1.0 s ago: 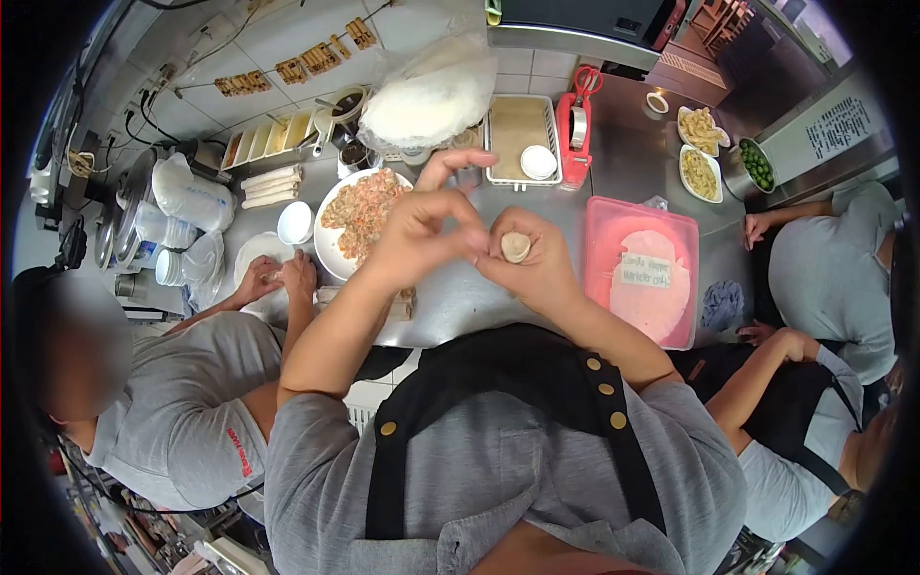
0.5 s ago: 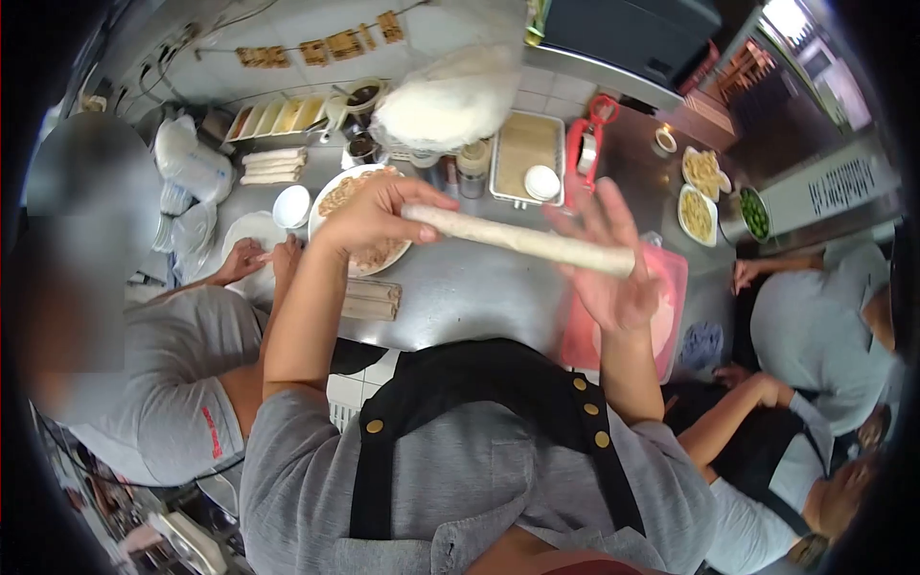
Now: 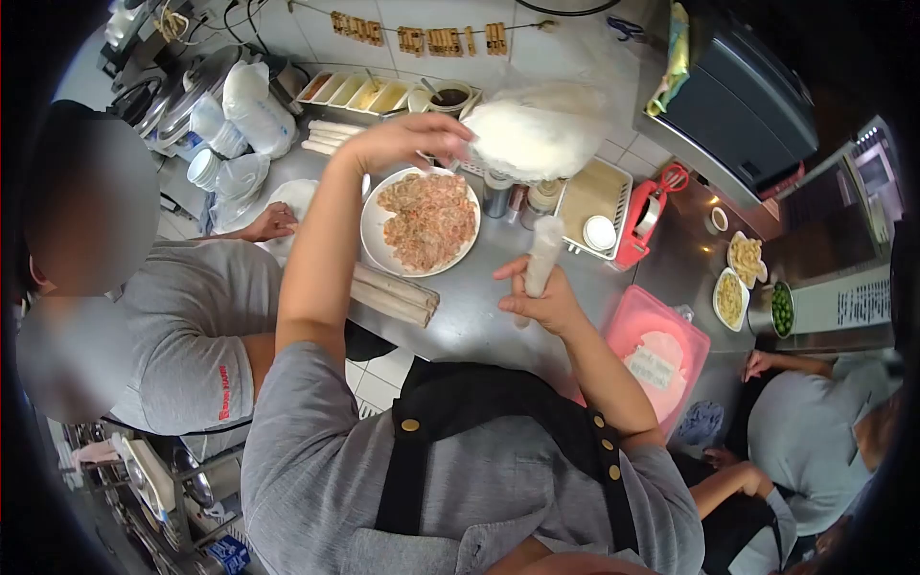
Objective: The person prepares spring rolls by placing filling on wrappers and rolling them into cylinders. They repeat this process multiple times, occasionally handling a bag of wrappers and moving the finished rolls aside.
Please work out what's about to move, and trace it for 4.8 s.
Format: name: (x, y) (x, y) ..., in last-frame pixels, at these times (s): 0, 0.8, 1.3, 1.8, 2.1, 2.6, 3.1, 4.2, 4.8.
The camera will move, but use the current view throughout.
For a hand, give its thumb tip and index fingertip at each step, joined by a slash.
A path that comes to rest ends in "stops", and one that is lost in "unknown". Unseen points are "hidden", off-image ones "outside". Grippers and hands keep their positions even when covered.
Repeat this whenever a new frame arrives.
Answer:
long pale spring roll: (538, 269) (550, 287) (561, 294) (579, 312) (581, 305) (568, 315) (572, 329) (547, 312) (546, 315)
left hand: (460, 147)/(471, 138) (351, 181)/(349, 174) (563, 305)/(561, 292) (583, 332)/(578, 315) (565, 317)/(578, 314) (555, 316)/(563, 317) (557, 339)/(569, 324) (551, 303)/(557, 295) (564, 293)/(565, 287)
right hand: (498, 303)/(497, 279) (515, 282)/(529, 280) (527, 280)/(542, 291) (540, 303)/(560, 311) (540, 297)/(561, 304) (535, 301)/(552, 299) (531, 328)/(549, 325) (511, 321)/(569, 244) (514, 317)/(532, 314)

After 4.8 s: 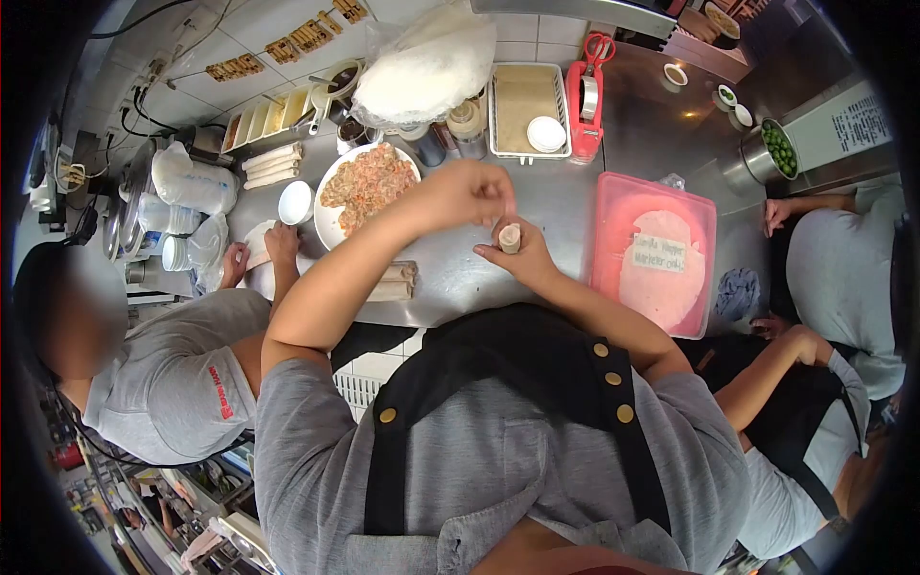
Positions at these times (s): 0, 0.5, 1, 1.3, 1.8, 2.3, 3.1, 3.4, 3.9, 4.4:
long pale spring roll: (509, 239) (494, 252) (490, 255) (507, 242) (496, 252) (484, 262) (448, 264) (395, 311) (338, 285) (344, 280)
left hand: (504, 209)/(505, 202) (496, 229)/(501, 231) (475, 225)/(482, 218) (500, 237)/(507, 192) (495, 228)/(499, 199) (515, 240)/(522, 196) (492, 306)/(484, 252) (383, 337)/(390, 309) (320, 290)/(321, 277) (322, 292)/(317, 270)
right hand: (475, 253)/(495, 243) (476, 279)/(488, 262) (472, 277)/(489, 257) (476, 262)/(486, 239) (471, 280)/(480, 247) (468, 289)/(472, 259) (475, 206)/(466, 204) (440, 293)/(435, 290) (389, 287)/(383, 270) (408, 280)/(405, 265)

